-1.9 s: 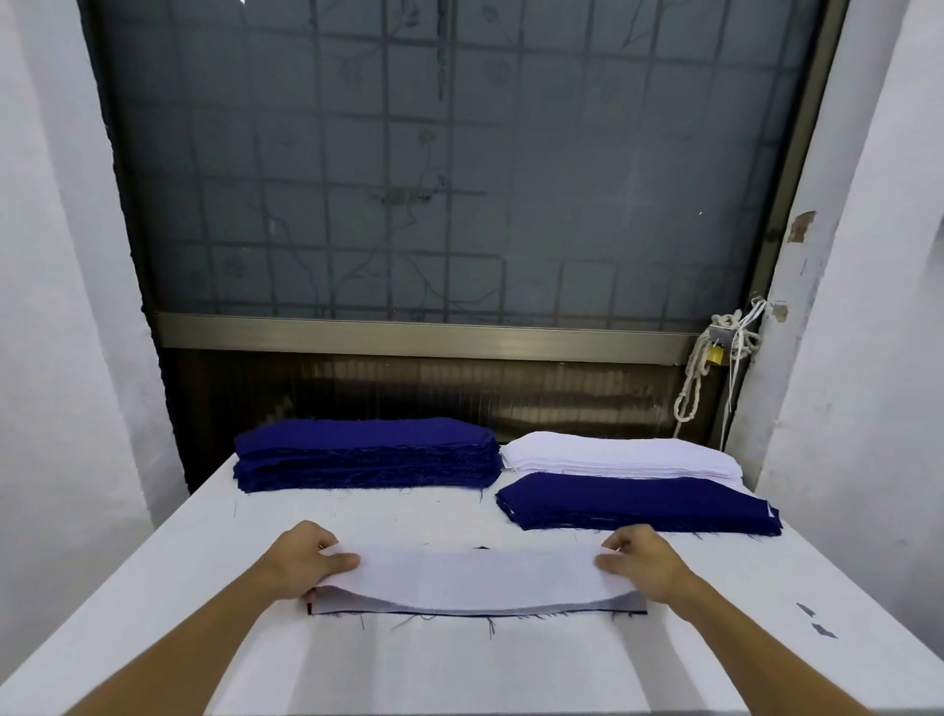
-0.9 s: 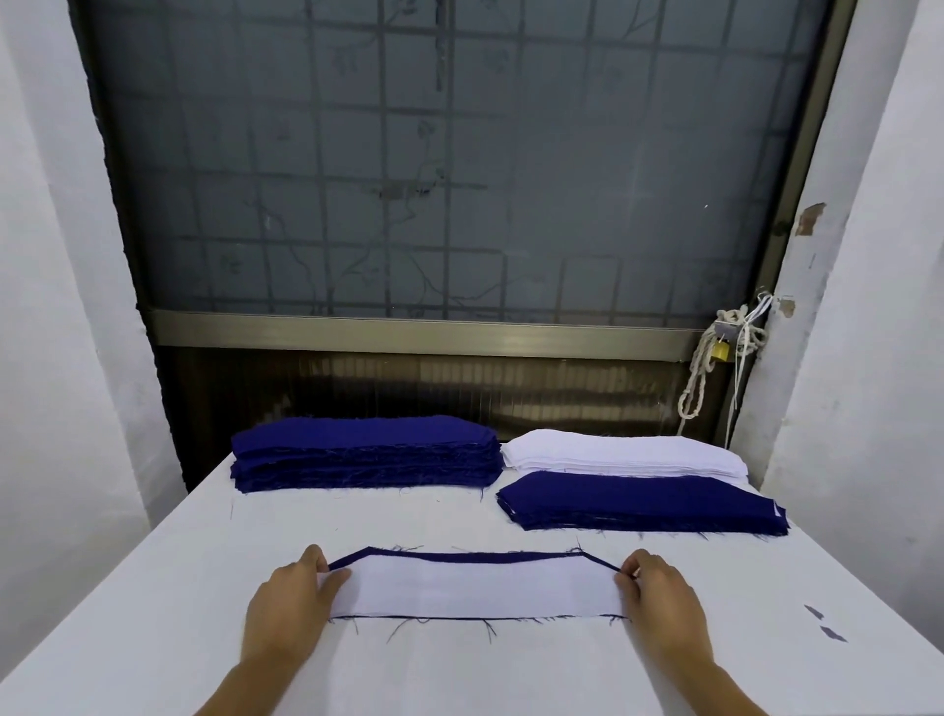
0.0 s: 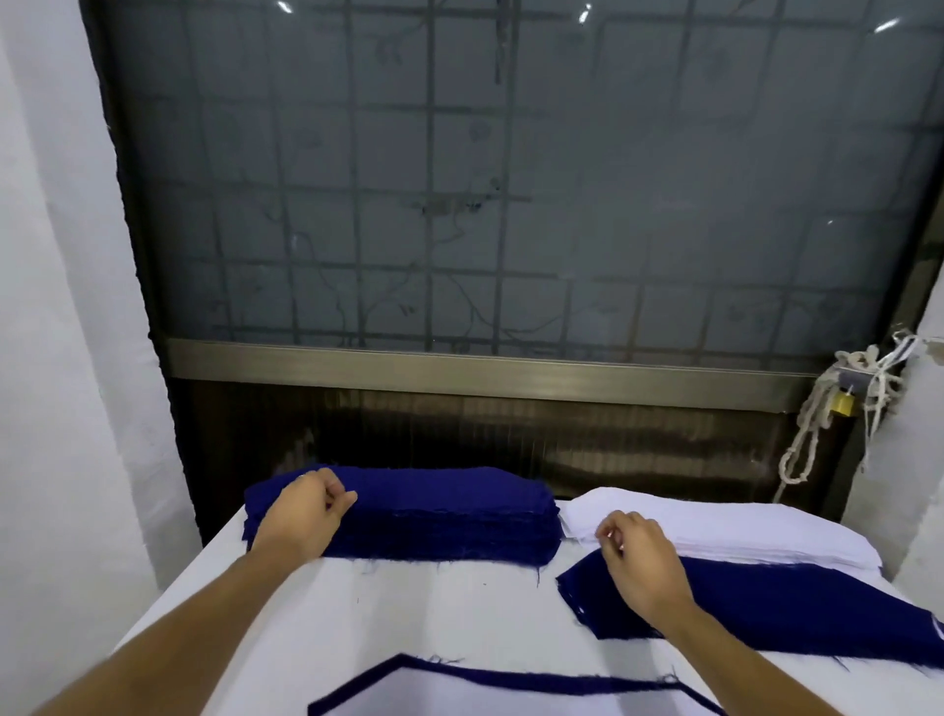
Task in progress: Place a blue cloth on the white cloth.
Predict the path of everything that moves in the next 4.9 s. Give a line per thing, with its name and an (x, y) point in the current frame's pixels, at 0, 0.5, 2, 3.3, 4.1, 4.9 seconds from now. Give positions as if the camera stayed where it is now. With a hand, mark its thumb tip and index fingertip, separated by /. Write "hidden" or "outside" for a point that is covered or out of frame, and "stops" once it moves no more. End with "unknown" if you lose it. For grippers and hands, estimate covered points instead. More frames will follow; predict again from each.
blue cloth strip: (410, 490) (417, 490) (409, 510) outside outside (580, 690)
left hand: (351, 490)/(346, 498) (392, 480)/(389, 465) (370, 489)/(364, 481) (359, 677)/(328, 702) (363, 681)/(342, 712) (390, 637)/(384, 667)
right hand: (601, 528)/(593, 529) (530, 483)/(524, 486) (501, 489)/(504, 483) outside outside (773, 683)/(773, 690)

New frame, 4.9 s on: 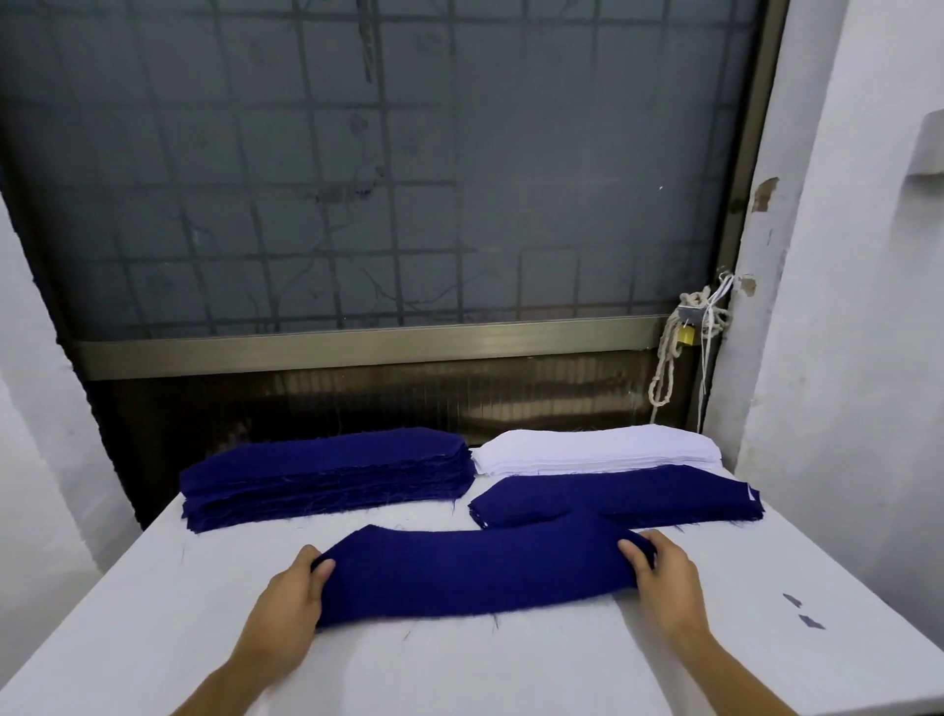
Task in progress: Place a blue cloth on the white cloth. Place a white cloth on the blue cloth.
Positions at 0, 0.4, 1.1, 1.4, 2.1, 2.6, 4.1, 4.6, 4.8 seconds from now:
blue cloth strip: (478, 571) (586, 471) (607, 494) (606, 493) (605, 491) (615, 488) stops
blue cloth strip: (327, 455) (327, 455) (327, 455) (327, 455) (327, 455) (327, 455) (332, 446) (338, 454) (351, 462)
left hand: (324, 561)/(321, 585) (454, 454)/(450, 472) (494, 480)/(491, 498) (491, 484)/(490, 503) (481, 499)/(484, 492) (447, 457)/(454, 447) (328, 447)/(331, 430) (249, 450)/(251, 443) (238, 458)/(241, 450)
right hand: (624, 543)/(626, 549) (712, 453)/(721, 454) (745, 478)/(743, 480) (745, 478)/(744, 479) (743, 482)/(740, 478) (593, 455)/(584, 452) (342, 431)/(336, 428) (424, 418)/(425, 415) (455, 428)/(458, 426)

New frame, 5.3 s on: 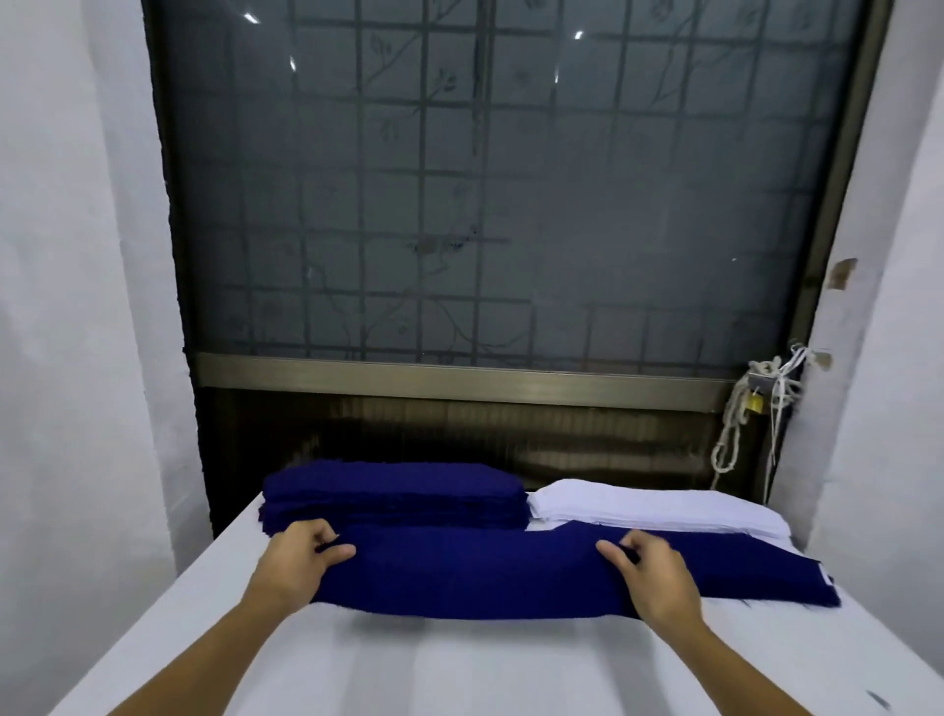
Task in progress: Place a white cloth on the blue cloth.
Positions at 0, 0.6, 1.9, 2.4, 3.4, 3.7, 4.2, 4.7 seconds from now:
blue cloth strip: (475, 573) (481, 638) (492, 667) stops
white cloth strip: (659, 505) (659, 505) (659, 505) (659, 505) (670, 494) (673, 493) (668, 491) (622, 487)
left hand: (346, 550)/(331, 563) (350, 601)/(339, 624) (450, 515)/(443, 515) (564, 477)/(554, 481) (569, 470)/(559, 477) (584, 469)/(579, 467) (577, 455)/(574, 452) (549, 434)/(545, 444)
right hand: (603, 544)/(615, 564) (624, 618)/(626, 634) (649, 547)/(645, 541) (635, 497)/(633, 487) (626, 498)/(630, 488) (605, 487)/(609, 463) (595, 465)/(594, 457) (622, 475)/(621, 476)

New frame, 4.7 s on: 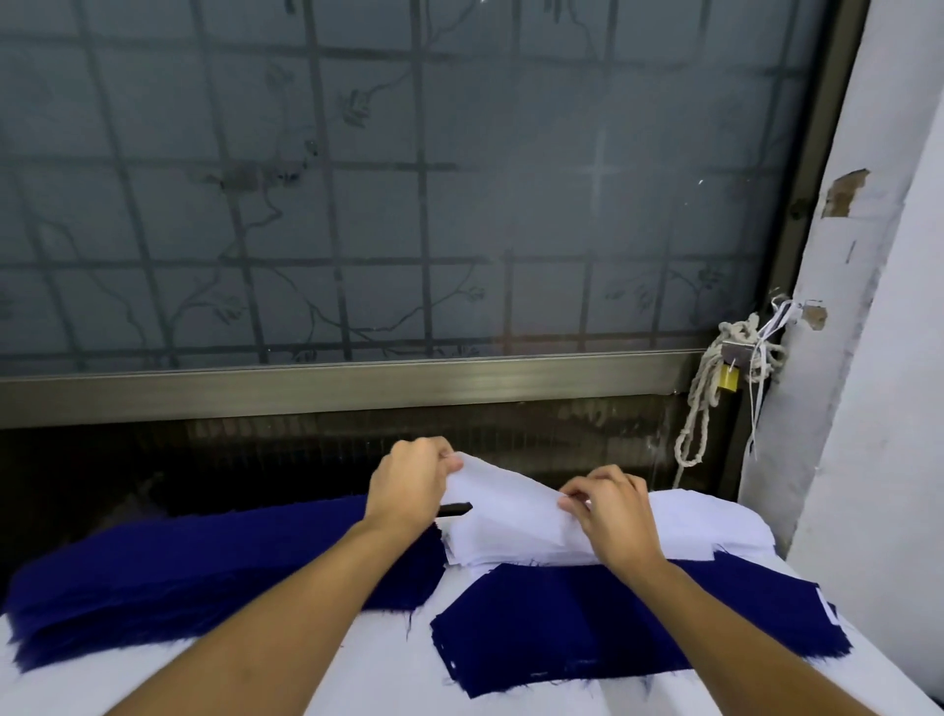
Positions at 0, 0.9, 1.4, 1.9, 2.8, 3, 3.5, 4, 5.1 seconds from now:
white cloth strip: (561, 517) (374, 626) outside outside outside stops
white cloth strip: (715, 517) (715, 517) (715, 517) (715, 517) (715, 517) (715, 517) (715, 517) (629, 516) (627, 516)
left hand: (456, 454)/(451, 467) (153, 656)/(138, 690) outside outside outside (266, 643)/(254, 640) (480, 498)/(469, 502) (500, 507)/(485, 505) (504, 474)/(508, 476)
right hand: (561, 494)/(560, 493) (543, 653)/(543, 685) outside outside outside/(580, 710) (594, 625)/(587, 622) (571, 512)/(574, 506) (556, 507)/(559, 502) (531, 486)/(525, 480)

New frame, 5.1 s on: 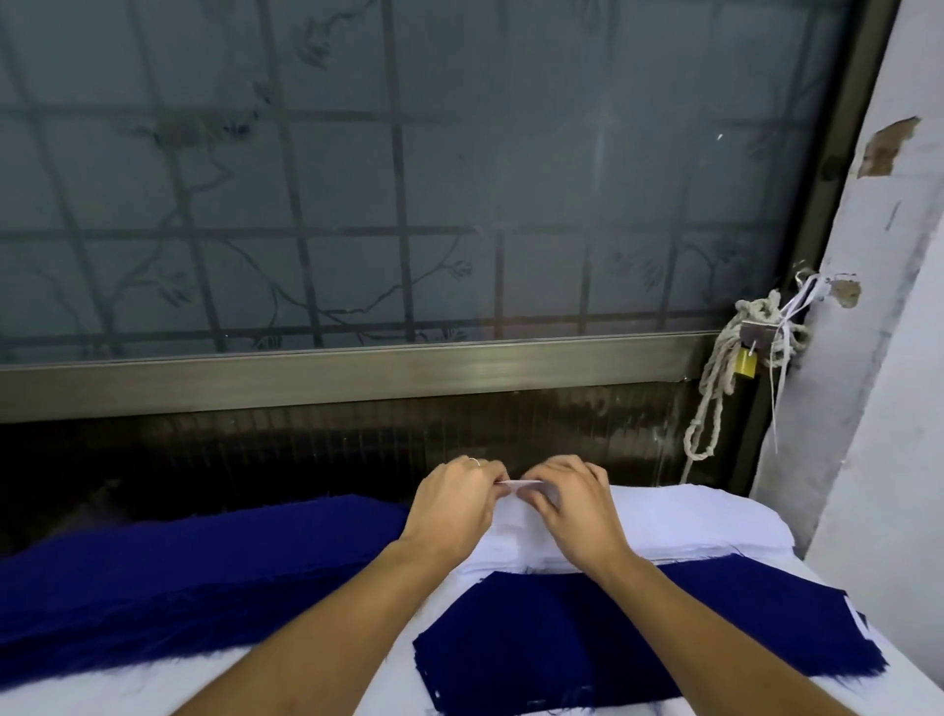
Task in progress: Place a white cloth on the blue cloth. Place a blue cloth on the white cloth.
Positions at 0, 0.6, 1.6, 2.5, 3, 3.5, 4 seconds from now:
white cloth strip: (634, 520) (456, 525) outside outside outside stops
blue cloth strip: (199, 557) (199, 557) (199, 557) (199, 557) (199, 557) (199, 557) (219, 547)
left hand: (495, 473)/(500, 475) (297, 471)/(298, 501) outside outside outside outside (57, 543)/(47, 541)
right hand: (525, 485)/(519, 478) (539, 522)/(537, 524) outside outside outside (450, 610)/(432, 613) (336, 515)/(358, 489)

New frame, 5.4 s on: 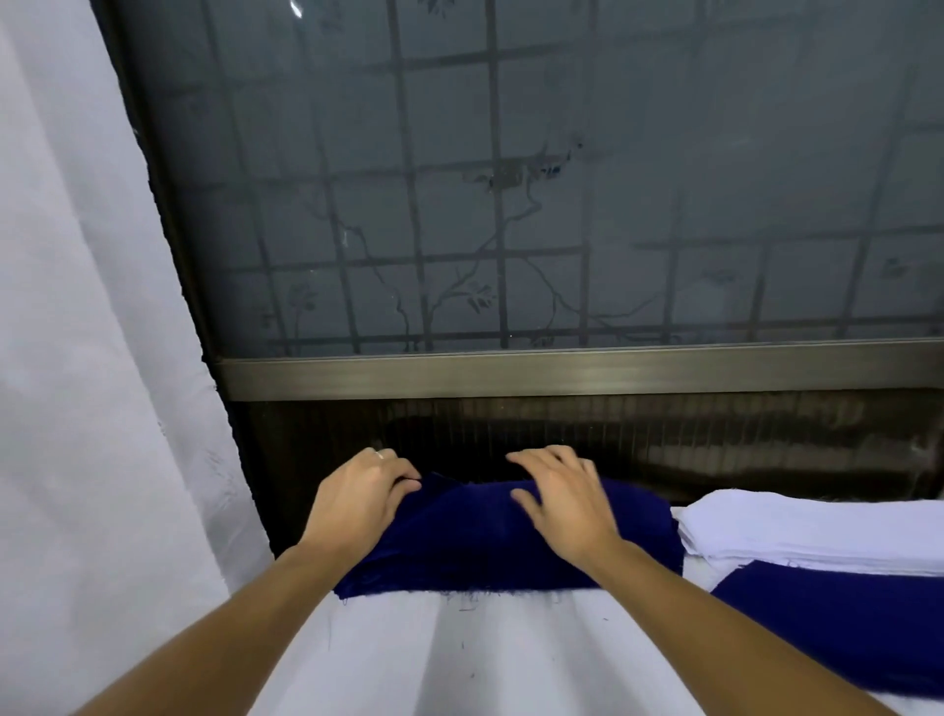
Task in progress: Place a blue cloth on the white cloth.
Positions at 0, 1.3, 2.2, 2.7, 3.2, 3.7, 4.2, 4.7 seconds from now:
blue cloth strip: (479, 524) (608, 682) outside outside outside outside outside outside
left hand: (417, 477)/(423, 472) (390, 593)/(382, 601) outside outside outside outside outside outside
right hand: (506, 487)/(499, 447) (825, 664)/(849, 700) outside outside outside outside outside outside

